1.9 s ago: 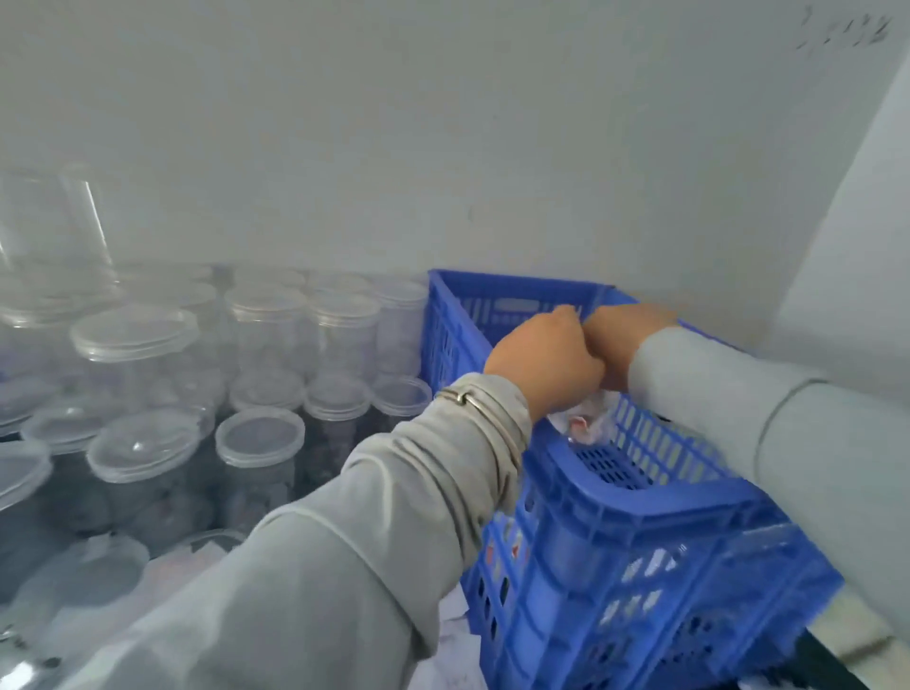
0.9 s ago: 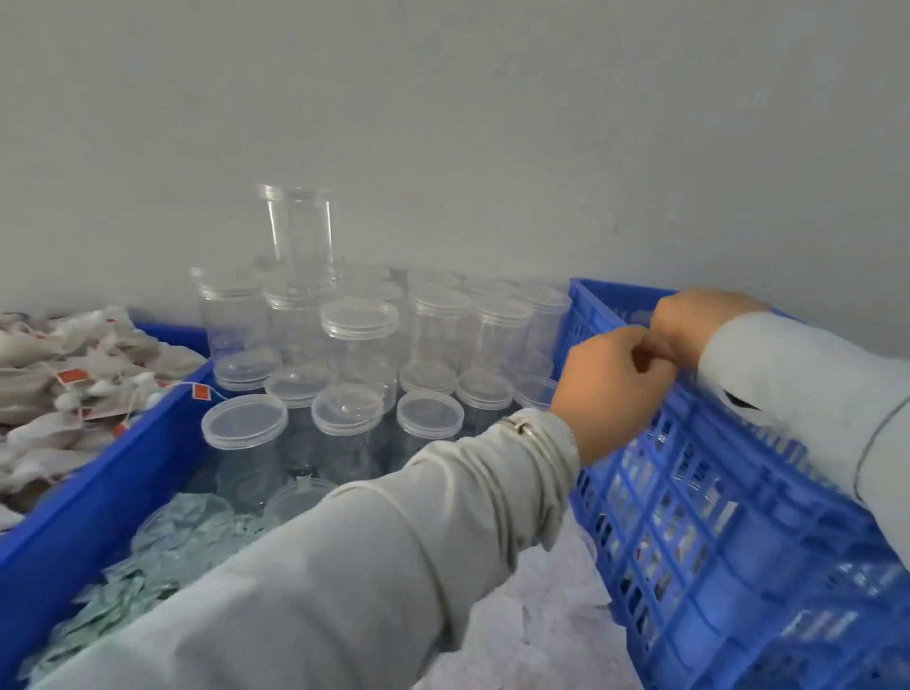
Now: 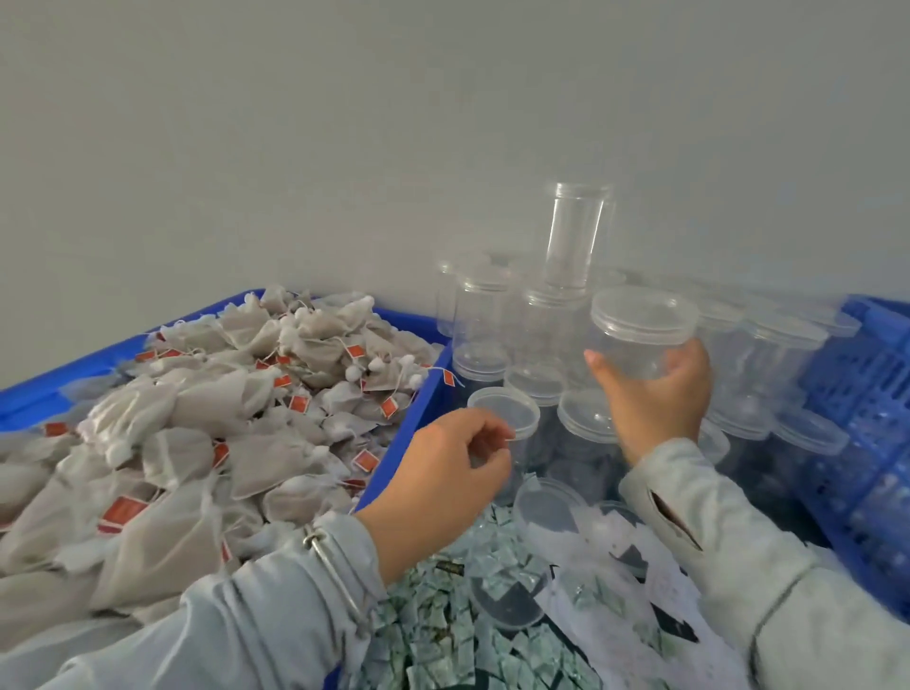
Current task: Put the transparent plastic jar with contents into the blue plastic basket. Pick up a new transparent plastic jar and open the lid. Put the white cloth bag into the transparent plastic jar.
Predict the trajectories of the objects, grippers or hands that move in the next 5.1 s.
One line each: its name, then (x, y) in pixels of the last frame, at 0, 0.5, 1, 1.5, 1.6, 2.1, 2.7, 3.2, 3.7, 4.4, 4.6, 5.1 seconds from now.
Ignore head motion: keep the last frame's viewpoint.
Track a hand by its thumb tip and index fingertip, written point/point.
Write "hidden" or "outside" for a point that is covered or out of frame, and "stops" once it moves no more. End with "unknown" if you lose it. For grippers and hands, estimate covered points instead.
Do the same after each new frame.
clear plastic jar: (638, 356) (593, 589) (623, 582) (639, 568) (638, 567) (632, 561) (662, 541) (635, 547) (557, 562) (505, 589) (513, 582) (529, 574)
clear round jar lid: (644, 312) (572, 572) (610, 566) (579, 553) (576, 555) (562, 566) (544, 481) (552, 520) (559, 521) (569, 522) stops
white cloth tea bag: hidden hidden hidden hidden hidden hidden hidden hidden hidden (369, 395) (431, 383) (514, 521)
left hand: (508, 446)/(518, 436) (603, 655)/(626, 488) (653, 632)/(638, 476) (638, 551)/(552, 503) (627, 532)/(544, 515) (581, 494)/(571, 587) (508, 517)/(519, 498) (537, 525)/(551, 502) (367, 389)/(397, 378) (354, 391)/(353, 402) (410, 384)/(430, 384) (514, 514)/(531, 498)
right hand: (585, 352)/(655, 335) (513, 662)/(547, 528) (551, 615)/(581, 524) (581, 576)/(629, 519) (581, 578)/(626, 519) (591, 565)/(634, 516) (598, 565)/(710, 508) (567, 582)/(668, 506) (486, 654)/(574, 508) outside/(510, 559) outside/(519, 548) (483, 637)/(530, 526)

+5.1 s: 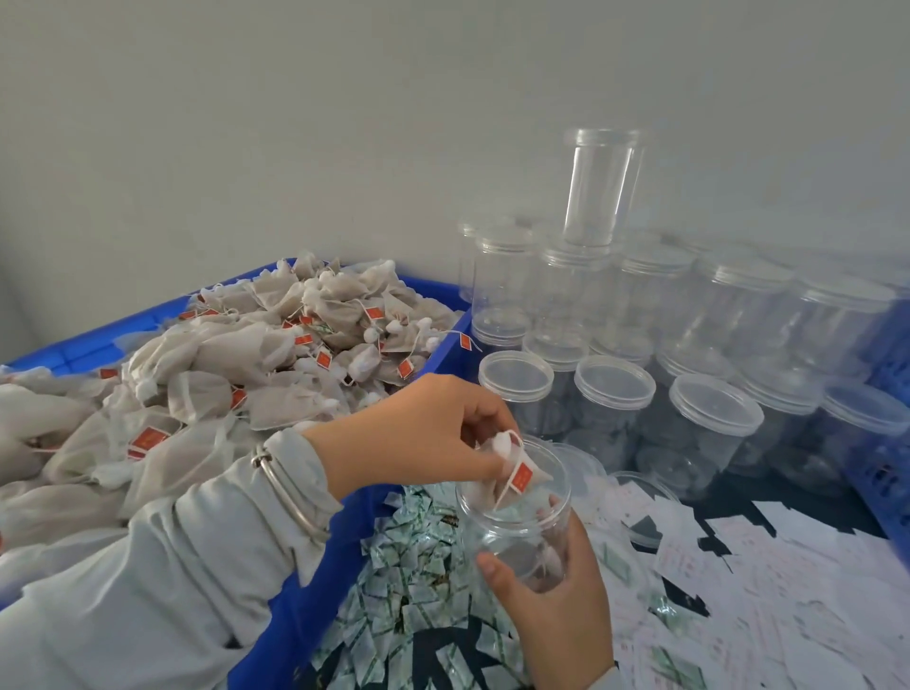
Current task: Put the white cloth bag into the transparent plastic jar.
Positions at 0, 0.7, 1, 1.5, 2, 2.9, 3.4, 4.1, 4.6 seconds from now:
white cloth tea bag: (505, 472) (516, 573) (509, 578) (513, 576) (520, 573) (524, 572) (517, 572) (513, 578) (521, 575)
white cloth tea bag: hidden hidden hidden (405, 357) (514, 474) (496, 509) (491, 508) (486, 515) hidden
white cloth tea bag: hidden hidden hidden hidden hidden hidden hidden (450, 346) (511, 497)
left hand: (505, 466)/(523, 451) (350, 363)/(363, 360) (360, 394)/(364, 373) (417, 314)/(410, 311) (520, 460)/(560, 428) (345, 403)/(333, 400) (304, 399)/(302, 390) (440, 336)/(447, 341) (518, 483)/(545, 497)
right hand: (463, 577)/(524, 480) (463, 619)/(532, 493) (448, 612)/(519, 500) (447, 617)/(521, 498) (455, 593)/(523, 482) (464, 597)/(531, 494) (451, 588)/(524, 494) (442, 609)/(516, 496) (452, 601)/(519, 487)

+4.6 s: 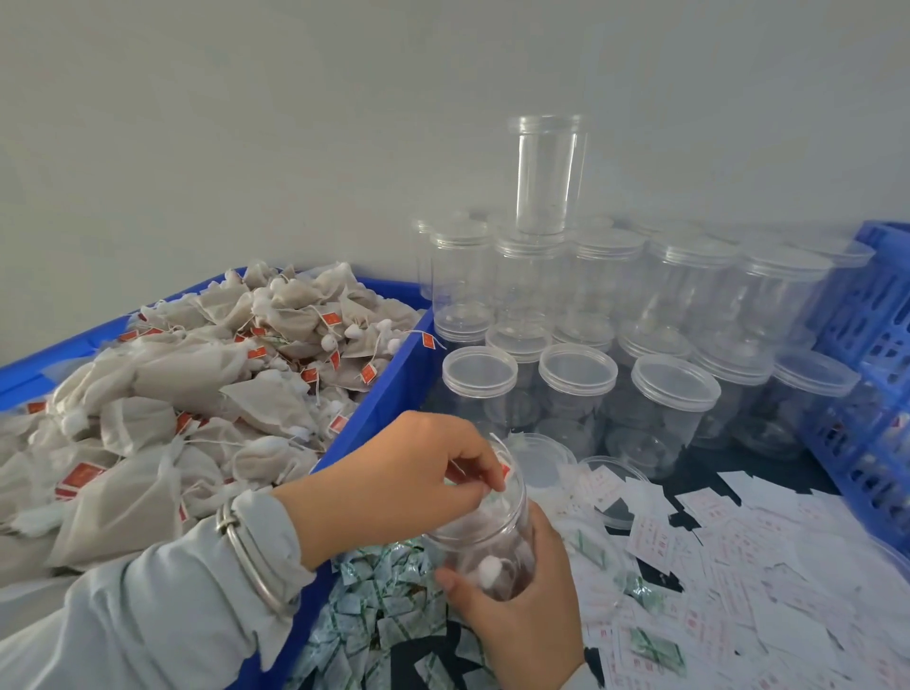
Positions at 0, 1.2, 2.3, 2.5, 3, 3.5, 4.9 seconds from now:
clear plastic jar: (483, 538) (476, 525) (479, 535) (484, 534) (479, 519) (474, 524) (480, 533)
white cloth tea bag: (476, 498) (467, 514) (464, 514) (462, 511) hidden hidden hidden
white cloth tea bag: hidden hidden (493, 460) (496, 475) (482, 538) (478, 543) (485, 557)
left hand: (484, 482)/(510, 494) (288, 388)/(293, 385) (480, 430)/(504, 445) (472, 442)/(498, 450) (280, 359)/(302, 344) (323, 423)/(319, 398) (457, 475)/(487, 472)
right hand: (423, 612)/(488, 484) (418, 609)/(491, 492) (420, 599)/(492, 484) (430, 596)/(495, 487) (422, 591)/(496, 487) (421, 599)/(495, 492) (444, 652)/(474, 525)

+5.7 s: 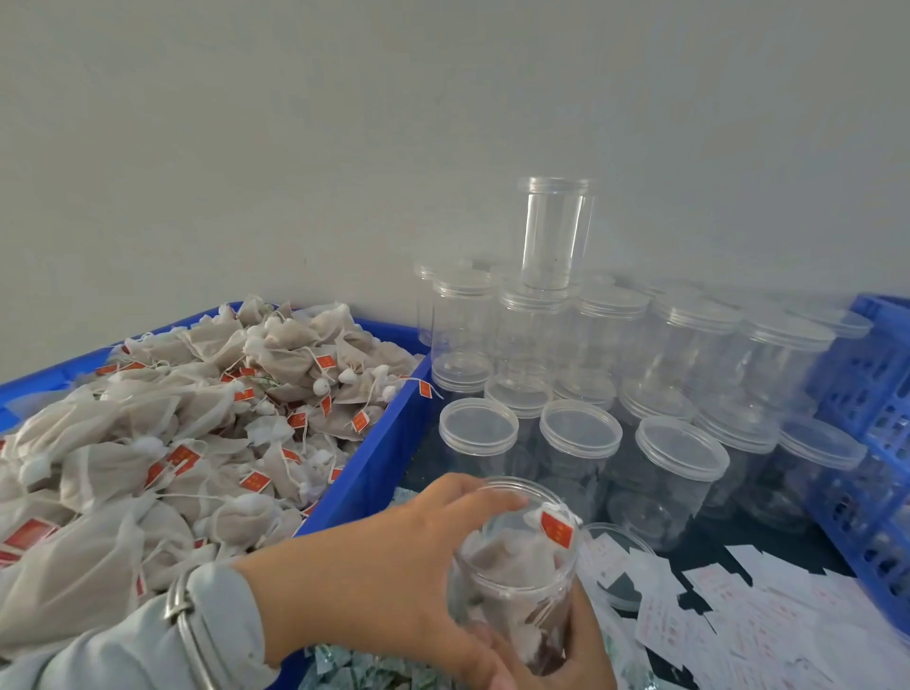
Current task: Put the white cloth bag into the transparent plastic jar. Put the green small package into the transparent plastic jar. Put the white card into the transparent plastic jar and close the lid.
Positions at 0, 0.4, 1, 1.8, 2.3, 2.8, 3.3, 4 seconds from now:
clear plastic jar: (513, 576) (495, 546) (444, 504) (435, 495) (446, 515) (470, 552) (480, 571) (490, 573)
white cloth tea bag: (515, 562) (498, 523) (449, 488) (441, 506) (456, 499) (480, 533) (489, 545) (500, 558)
small green packet: hidden hidden hidden hidden (557, 530) (539, 464) hidden hidden
left hand: (530, 678)/(553, 490) (530, 597)/(509, 412) (481, 514)/(438, 377) (475, 489)/(409, 372) (490, 531)/(431, 385) (508, 575)/(464, 408) (533, 600)/(475, 412) (534, 626)/(487, 424)

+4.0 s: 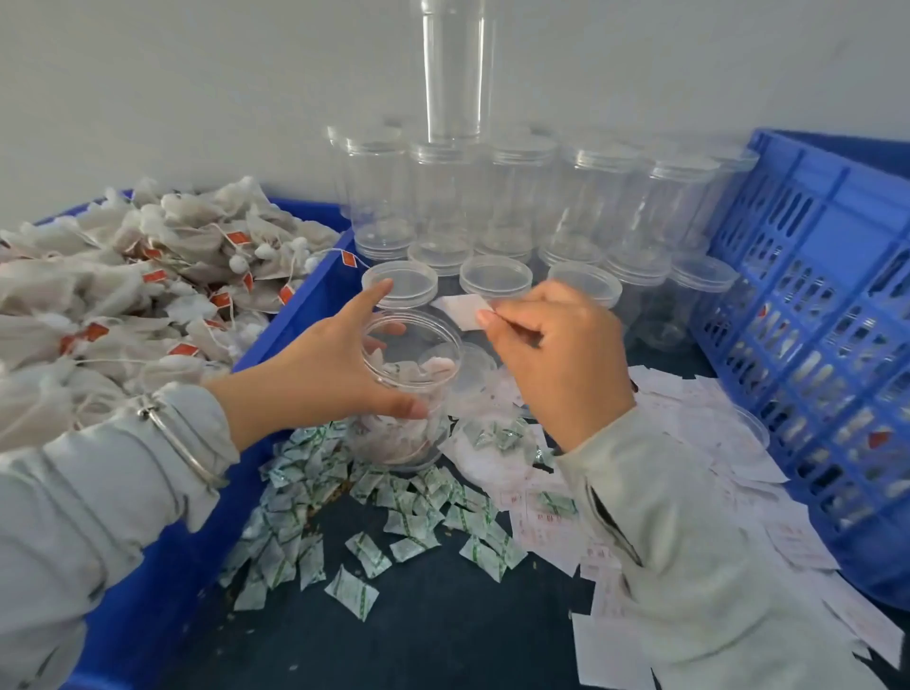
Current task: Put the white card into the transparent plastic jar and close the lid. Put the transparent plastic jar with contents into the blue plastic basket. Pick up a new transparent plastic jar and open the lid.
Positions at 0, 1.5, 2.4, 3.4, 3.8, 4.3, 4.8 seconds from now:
clear plastic jar: (402, 387) outside outside hidden hidden hidden hidden
small white card: (462, 310) outside hidden hidden hidden hidden hidden
clear plastic jar: (493, 302) (493, 302) (493, 302) (493, 302) (493, 302) (488, 309) (437, 366)
clear round jar lid: (495, 275) (495, 275) (495, 275) (495, 275) (495, 275) (491, 266) (408, 351)
left hand: (432, 411)/(396, 270) outside outside outside (484, 246)/(512, 239) (370, 320)/(387, 313) (443, 395)/(444, 268)
right hand: (484, 308)/(480, 301) outside outside outside/(878, 154) (559, 268)/(554, 263) (465, 286)/(520, 251) (387, 410)/(439, 281)

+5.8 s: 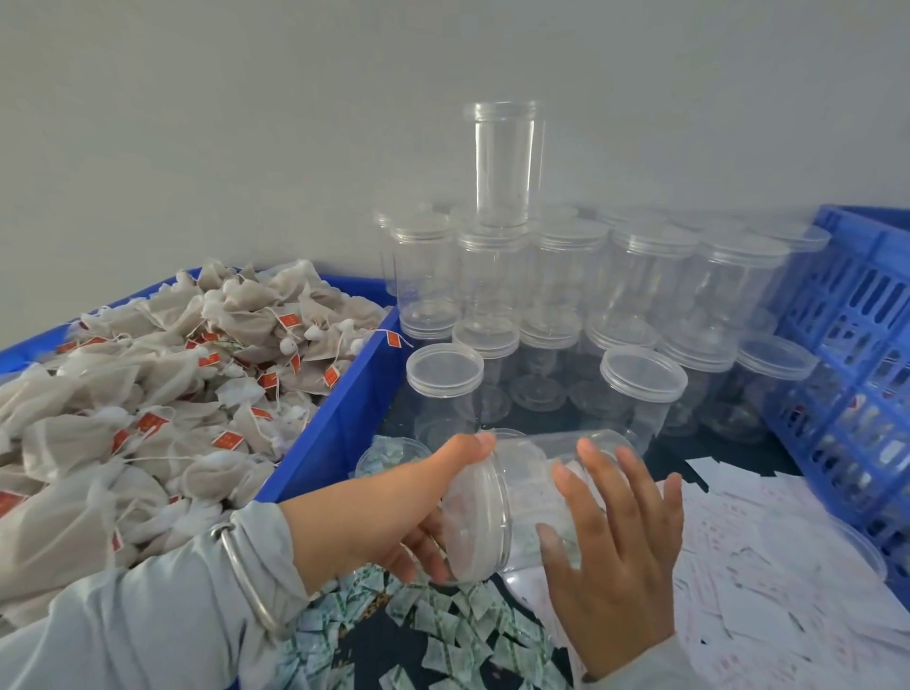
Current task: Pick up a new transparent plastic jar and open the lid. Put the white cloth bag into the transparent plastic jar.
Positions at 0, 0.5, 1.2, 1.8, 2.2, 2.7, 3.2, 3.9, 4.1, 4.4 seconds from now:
clear plastic jar: (552, 498) (607, 463) (577, 475) (476, 503) (397, 533) (425, 529) (441, 534) (423, 547) (411, 553) (413, 553)
clear round jar lid: (473, 516) (447, 450) (486, 473) stops
white cloth tea bag: hidden hidden hidden hidden hidden (352, 359) (438, 522) (417, 567) (405, 575) (407, 575)
left hand: (491, 436)/(475, 524) (457, 459)/(451, 437) (461, 460)/(465, 426) (227, 372)/(251, 356) (274, 428)/(280, 412) (333, 347)/(346, 354) (430, 427)/(438, 389) (256, 449)/(255, 432) (258, 443)/(250, 444) (264, 398)/(265, 394)
right hand: (554, 512)/(558, 464) (577, 513)/(662, 442) (524, 531)/(617, 442) (407, 616)/(478, 469) (335, 673)/(416, 484) (365, 637)/(435, 480) (374, 617)/(456, 478) (365, 645)/(433, 497) (361, 658)/(432, 501) (359, 666)/(434, 495)

